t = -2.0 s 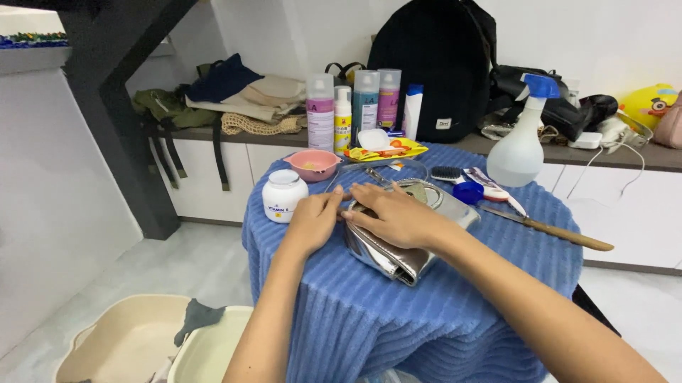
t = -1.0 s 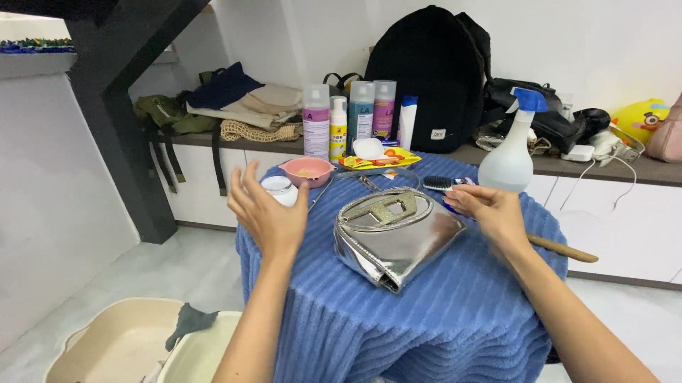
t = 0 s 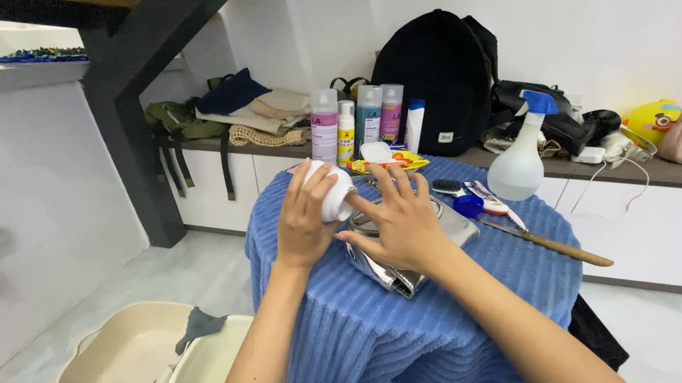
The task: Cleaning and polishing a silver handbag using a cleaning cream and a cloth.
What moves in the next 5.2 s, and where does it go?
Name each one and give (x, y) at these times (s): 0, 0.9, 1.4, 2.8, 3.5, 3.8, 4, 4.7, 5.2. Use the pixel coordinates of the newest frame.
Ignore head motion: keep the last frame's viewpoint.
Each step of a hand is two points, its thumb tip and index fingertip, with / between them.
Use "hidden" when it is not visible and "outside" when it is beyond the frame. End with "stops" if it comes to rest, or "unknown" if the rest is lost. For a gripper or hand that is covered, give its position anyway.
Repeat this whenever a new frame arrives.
silver handbag: (405, 247) (405, 247) (405, 247) (422, 173) (405, 168) (406, 172) (404, 168) (400, 167) (363, 139)
white cream jar: (330, 193) (297, 189) (288, 204) stops
left hand: (343, 208)/(338, 176) (321, 202)/(280, 172) (311, 206)/(264, 187) (395, 203)/(388, 170) (380, 196)/(365, 171) (384, 201)/(370, 175) (379, 197)/(366, 173) (374, 188)/(361, 173) (337, 165)/(331, 148)
right hand: (339, 238)/(351, 201) (441, 199)/(439, 195) (452, 192)/(459, 187) (477, 151)/(435, 144) (442, 162)/(412, 155) (430, 131)/(392, 135) (438, 165)/(416, 151) (426, 165)/(406, 155) (414, 197)/(396, 180)

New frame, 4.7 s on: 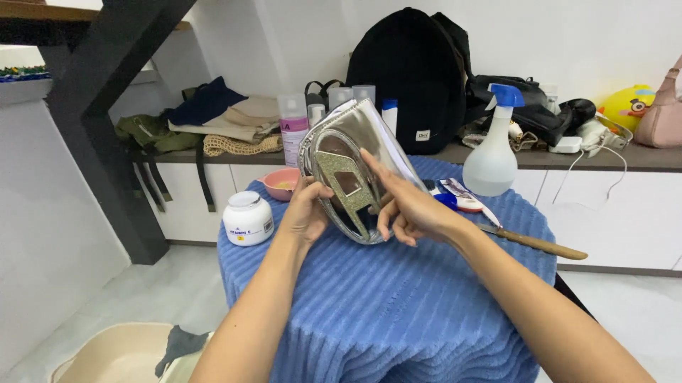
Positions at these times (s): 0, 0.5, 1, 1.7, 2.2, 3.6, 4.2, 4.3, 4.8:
silver handbag: (357, 170) (316, 143) (298, 140) (299, 146) (322, 163) (359, 203) stops
left hand: (335, 193)/(322, 178) (295, 171)/(290, 154) (282, 166)/(283, 151) (288, 161)/(275, 156) (297, 158)/(282, 155) (343, 203)/(316, 170) (349, 221)/(315, 168) (349, 221)/(315, 167) (349, 225)/(321, 172)
right hand: (378, 167)/(363, 157) (368, 202)/(354, 184) (352, 214)/(349, 187) (350, 239)/(331, 210) (409, 168)/(412, 180) (426, 177)/(411, 182) (425, 174)/(405, 184) (423, 174)/(404, 185) (418, 173)/(396, 168)

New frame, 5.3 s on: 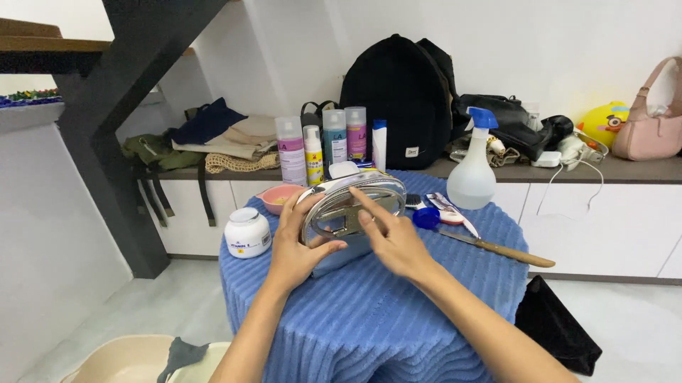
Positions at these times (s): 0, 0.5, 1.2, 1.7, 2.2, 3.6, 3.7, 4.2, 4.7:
silver handbag: (352, 220) (347, 219) (336, 219) (324, 230) (327, 232) (374, 278) (373, 277) (370, 281) (371, 282)
left hand: (345, 242)/(321, 195) (346, 243)/(323, 196) (337, 245)/(318, 197) (300, 210)/(317, 197) (293, 197)/(298, 200) (317, 230)/(320, 219) (320, 233)/(320, 221) (325, 237)/(321, 219) (329, 241)/(324, 225)
right hand: (362, 216)/(352, 193) (372, 210)/(370, 191) (325, 240)/(317, 204) (345, 213)/(351, 187) (359, 247)/(366, 256) (411, 258)/(410, 273) (406, 258)/(403, 267) (388, 251)/(395, 229) (386, 253)/(392, 231)

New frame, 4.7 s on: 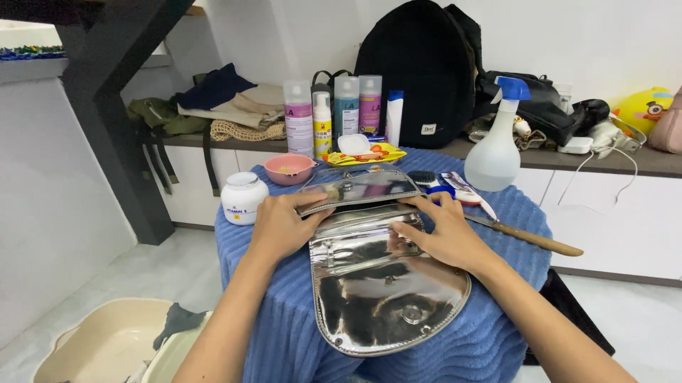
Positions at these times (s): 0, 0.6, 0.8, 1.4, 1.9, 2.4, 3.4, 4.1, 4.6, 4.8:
silver handbag: (375, 253) (377, 255) (379, 258) (390, 261) stops
white cream jar: (244, 199) (244, 199) (244, 199) (244, 199) (245, 193) (258, 161) (389, 184) (396, 192) (319, 153) (258, 153)
left hand: (332, 209)/(328, 192) (331, 205)/(326, 190) (330, 200)/(329, 191) (340, 234)/(332, 204) (276, 191)/(204, 169) (283, 177)/(240, 139) (380, 204)/(402, 186) (383, 208)/(410, 195) (350, 167)/(294, 137) (290, 160)/(232, 138)
right hand: (393, 226)/(402, 205) (408, 226)/(406, 205) (410, 228)/(406, 201) (426, 206)/(420, 203) (424, 207)/(421, 203) (417, 210)/(420, 208) (399, 231)/(400, 202) (395, 251)/(402, 222) (450, 185)/(446, 204) (439, 204)/(436, 208)

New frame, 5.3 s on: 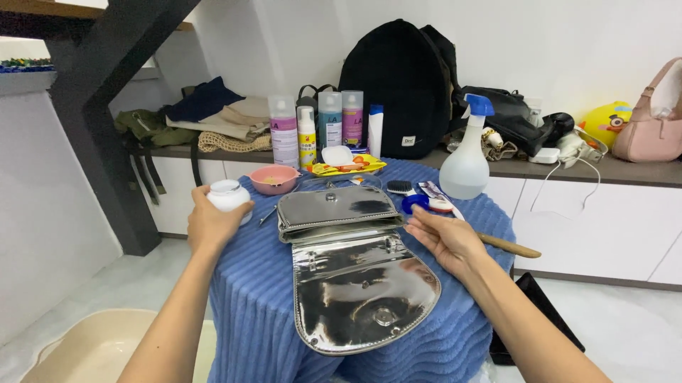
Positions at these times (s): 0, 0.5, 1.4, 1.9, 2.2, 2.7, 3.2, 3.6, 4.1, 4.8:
silver handbag: (355, 262) (355, 262) (365, 263) (373, 263) (365, 266) (364, 269) (370, 266) (370, 267) (368, 269) (376, 268)
left hand: (253, 205)/(208, 190) (343, 234)/(336, 206) (318, 221)/(317, 213) (325, 219)/(317, 207) (330, 220)/(319, 210) (329, 223)/(317, 215) (329, 224)/(319, 218) (329, 229)/(318, 218) (329, 231)/(317, 222) (327, 236)/(318, 225)
right hand: (415, 209)/(412, 213) (415, 214)/(418, 217) (417, 217)/(426, 213) (414, 213)/(405, 211) (402, 225)/(392, 222) (369, 244)/(391, 231) (332, 276)/(346, 234) (325, 282)/(344, 243) (327, 284)/(326, 249) (292, 313)/(307, 266)

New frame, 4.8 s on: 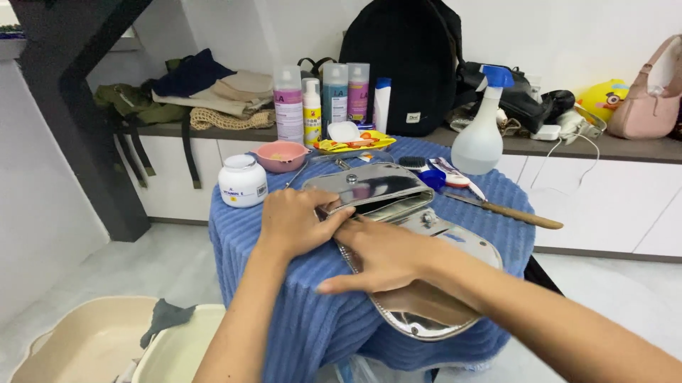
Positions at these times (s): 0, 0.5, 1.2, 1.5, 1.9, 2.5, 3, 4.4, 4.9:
white cream jar: (243, 181) (243, 181) (243, 181) (243, 181) (243, 181) (243, 181) (243, 181) (425, 163) (436, 173)
left hand: (349, 212)/(337, 201) (349, 215)/(335, 200) (346, 214)/(334, 202) (348, 214)/(335, 202) (348, 215)/(336, 203) (350, 214)/(337, 200) (312, 173)/(308, 163) (401, 186)/(443, 149) (406, 188)/(451, 169)
right hand: (325, 291)/(330, 243) (325, 302)/(327, 252) (379, 253)/(393, 224) (377, 249)/(411, 225) (318, 266)/(329, 235) (382, 225)/(412, 217) (459, 188)/(458, 182) (439, 207)/(439, 175) (426, 214)/(435, 190)

